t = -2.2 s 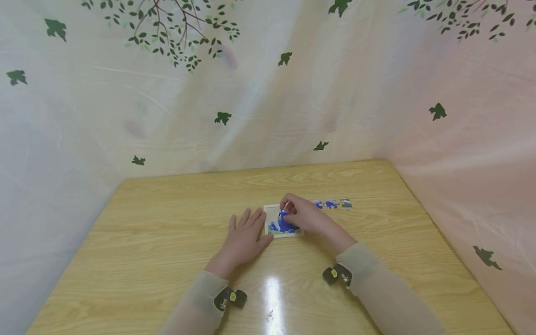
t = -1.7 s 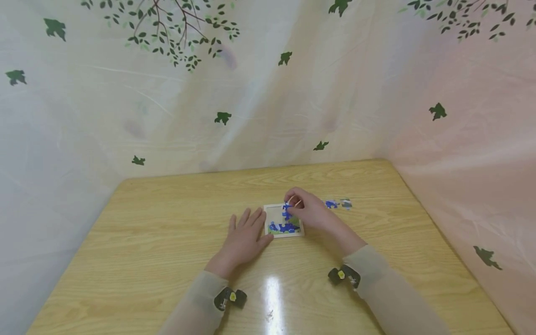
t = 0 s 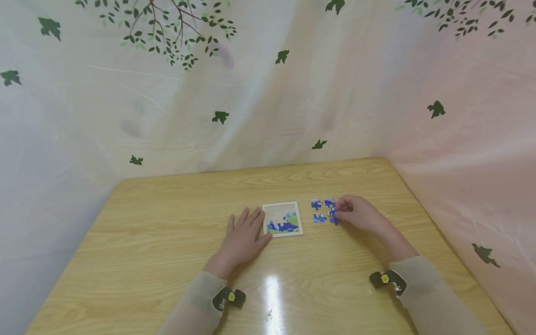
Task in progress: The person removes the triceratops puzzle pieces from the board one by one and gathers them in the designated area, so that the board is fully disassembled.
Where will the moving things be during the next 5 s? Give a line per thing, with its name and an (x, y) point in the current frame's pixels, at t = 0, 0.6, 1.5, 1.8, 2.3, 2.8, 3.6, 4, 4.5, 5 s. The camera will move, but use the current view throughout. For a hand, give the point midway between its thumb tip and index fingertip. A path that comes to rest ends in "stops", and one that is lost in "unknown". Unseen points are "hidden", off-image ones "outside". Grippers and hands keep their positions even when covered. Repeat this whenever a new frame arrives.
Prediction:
right hand: (335, 214) (335, 216) (333, 208) (321, 204) (302, 207) (291, 213) stops

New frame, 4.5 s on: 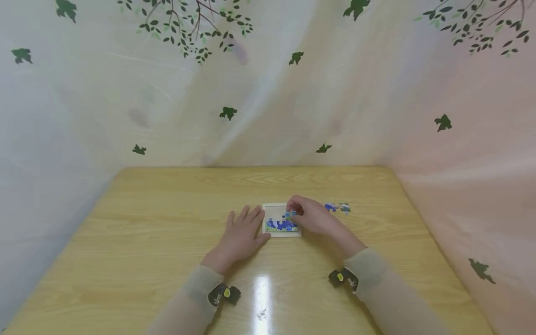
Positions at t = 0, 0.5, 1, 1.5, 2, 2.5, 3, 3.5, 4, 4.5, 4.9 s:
light blue and green puzzle piece: (290, 215) (288, 217) (288, 218) (309, 209) (341, 212) (347, 223) stops
right hand: (292, 215) (289, 218) (290, 218) (311, 208) (343, 210) (351, 220) (351, 222) (350, 223) (349, 217) (311, 209) (284, 213)

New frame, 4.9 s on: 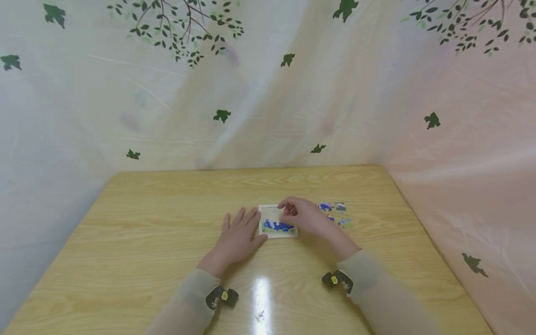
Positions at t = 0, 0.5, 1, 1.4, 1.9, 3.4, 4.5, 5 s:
blue puzzle piece with green corner: (266, 226) (266, 226) (266, 226) (267, 228) (269, 227) (317, 230) (316, 238) (316, 238)
right hand: (280, 213) (268, 218) (270, 223) (269, 226) (270, 227) (318, 226) (317, 234) (317, 235)

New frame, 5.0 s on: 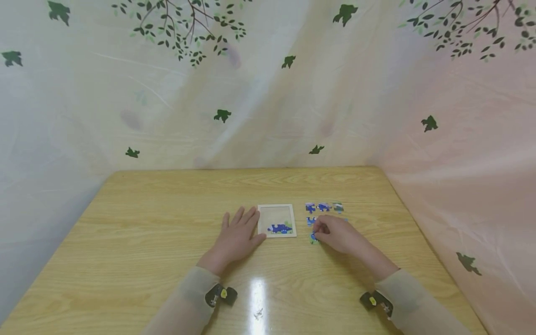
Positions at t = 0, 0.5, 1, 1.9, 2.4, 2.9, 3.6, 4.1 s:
wide dark blue puzzle piece: (276, 229) (276, 229) (276, 229) (275, 228) (277, 228) (276, 227) (279, 220) (299, 217)
right hand: (315, 235) (310, 225) (286, 219) (278, 227) (280, 229) (281, 228) (285, 219) (304, 215)

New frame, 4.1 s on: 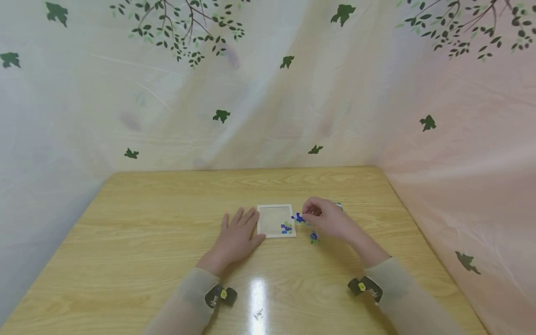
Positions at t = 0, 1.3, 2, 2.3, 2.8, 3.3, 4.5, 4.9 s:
wide dark blue puzzle piece: (299, 218) (332, 237) stops
right hand: (304, 215) (334, 233) (333, 236) (333, 236) (333, 236) (322, 220) (287, 226) (286, 227)

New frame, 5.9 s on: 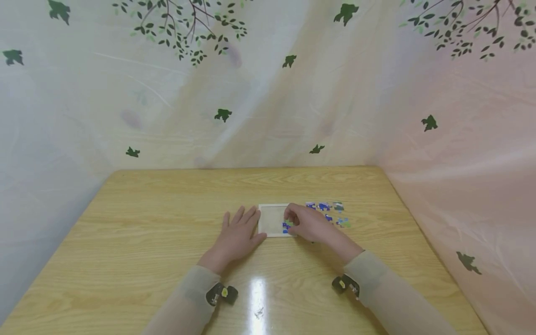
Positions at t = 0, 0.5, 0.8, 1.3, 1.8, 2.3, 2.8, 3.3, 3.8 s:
blue puzzle piece with yellow-green top: (286, 227) (286, 225) (290, 223) (309, 220) (329, 222) (348, 233) (350, 238) (349, 239) hidden
right hand: (288, 226) (288, 222) (294, 219) (310, 214) (332, 217) (349, 227) (352, 233) (349, 235) unknown

